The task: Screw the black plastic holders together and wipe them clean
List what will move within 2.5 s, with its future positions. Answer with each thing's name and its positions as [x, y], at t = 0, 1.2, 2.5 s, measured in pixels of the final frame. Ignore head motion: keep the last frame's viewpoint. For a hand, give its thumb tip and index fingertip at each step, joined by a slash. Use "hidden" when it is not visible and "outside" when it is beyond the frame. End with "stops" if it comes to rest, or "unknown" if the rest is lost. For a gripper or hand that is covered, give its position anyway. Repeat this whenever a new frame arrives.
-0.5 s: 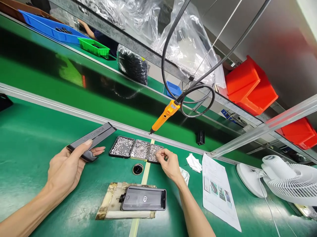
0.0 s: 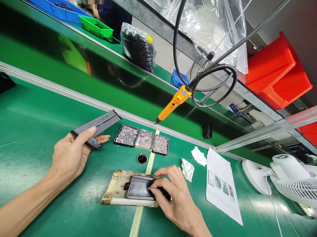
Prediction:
black plastic holder: [97, 127] [95, 126] [103, 128]
black plastic holder: [145, 188] [145, 188] [133, 101]
left hand: [98, 128]/[94, 127] [101, 129]/[89, 128] [105, 131]/[97, 129]
right hand: [156, 188]/[153, 190] [172, 170]/[165, 168] [134, 104]/[134, 96]

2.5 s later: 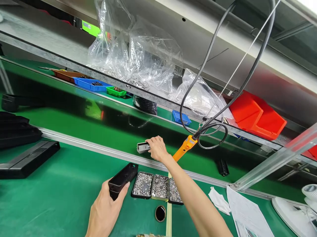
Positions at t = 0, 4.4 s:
black plastic holder: [146, 147] [162, 150]
right hand: [147, 150]/[147, 142] outside

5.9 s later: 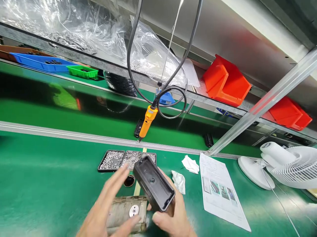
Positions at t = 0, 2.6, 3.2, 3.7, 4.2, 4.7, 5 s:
black plastic holder: [154, 184] [134, 210] stops
left hand: [137, 213]/[131, 172] [113, 205]/[124, 184] [134, 158]/[129, 160] [128, 203]/[126, 216] [111, 226]/[130, 209] [118, 236]/[138, 210] [107, 176]/[113, 172]
right hand: [145, 218]/[156, 170] [164, 208]/[158, 187] [164, 183]/[154, 182] [161, 184]/[153, 185] [160, 185]/[152, 186] stops

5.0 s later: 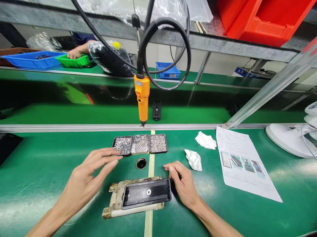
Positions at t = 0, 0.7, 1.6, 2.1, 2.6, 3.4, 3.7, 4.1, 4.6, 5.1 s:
black plastic holder: [147, 194] [147, 194] [147, 194] [147, 194] [147, 194] [147, 194] [147, 194] [148, 191] [153, 192] [155, 192]
orange electric screwdriver: [142, 99] [142, 99] [152, 115] [138, 132] [121, 141] [139, 133] [138, 129] [133, 136] [133, 136] [140, 126]
left hand: [115, 164]/[121, 159] [125, 143]/[124, 146] [125, 167]/[129, 169] [131, 172]/[133, 167] [128, 174]/[129, 164] [126, 180]/[123, 169] [127, 210]/[132, 181] [127, 199]/[137, 183] [139, 205]/[139, 182] [145, 211]/[138, 183]
right hand: [171, 167]/[165, 168] [172, 166]/[166, 168] [143, 120]/[146, 105] [137, 124]/[127, 131] [119, 137]/[115, 142] [132, 126]/[130, 133] [130, 127]/[132, 131] [128, 136]/[130, 141] [127, 137]/[129, 140] [139, 120]/[138, 126]

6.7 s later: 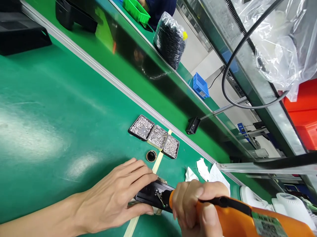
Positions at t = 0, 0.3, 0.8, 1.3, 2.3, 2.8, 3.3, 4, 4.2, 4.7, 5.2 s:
black plastic holder: [155, 196] [153, 195] [155, 192] [161, 186] [148, 161] [148, 162] [147, 161] [145, 163] stops
orange electric screwdriver: [230, 217] hidden hidden [244, 123] stops
crumpled white cloth: [191, 175] [191, 175] [191, 175] [191, 175] [152, 175] [152, 169] [182, 182] [152, 168] [152, 169] [147, 176] [150, 175]
left hand: [152, 204]/[160, 182] [151, 202]/[159, 183] [151, 204]/[157, 184] [167, 184]/[166, 162] [151, 151]/[155, 155] [151, 153]/[153, 160] [148, 148]/[156, 156] [146, 151]/[152, 153] [147, 151]/[152, 153] [146, 151]/[152, 153] [146, 152]/[149, 153]

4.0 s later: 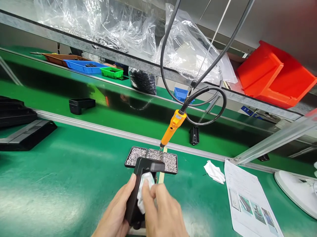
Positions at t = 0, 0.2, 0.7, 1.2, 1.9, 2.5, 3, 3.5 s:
crumpled white cloth: [145, 190] [144, 191] [141, 199] [143, 196] [144, 196] [146, 195] [148, 191] [208, 185]
left hand: [135, 176]/[146, 176] [136, 176]/[147, 176] [135, 176]/[147, 176] [136, 177]/[145, 178] [137, 176]/[148, 179] [138, 177]/[147, 179] [137, 177]/[147, 180] [135, 173]/[152, 171]
right hand: [145, 200]/[144, 198] [144, 201]/[140, 199] [148, 203]/[140, 188] [149, 206]/[140, 191] [151, 200]/[144, 186] [149, 207]/[142, 187] [151, 206]/[145, 186] [207, 179]/[204, 175]

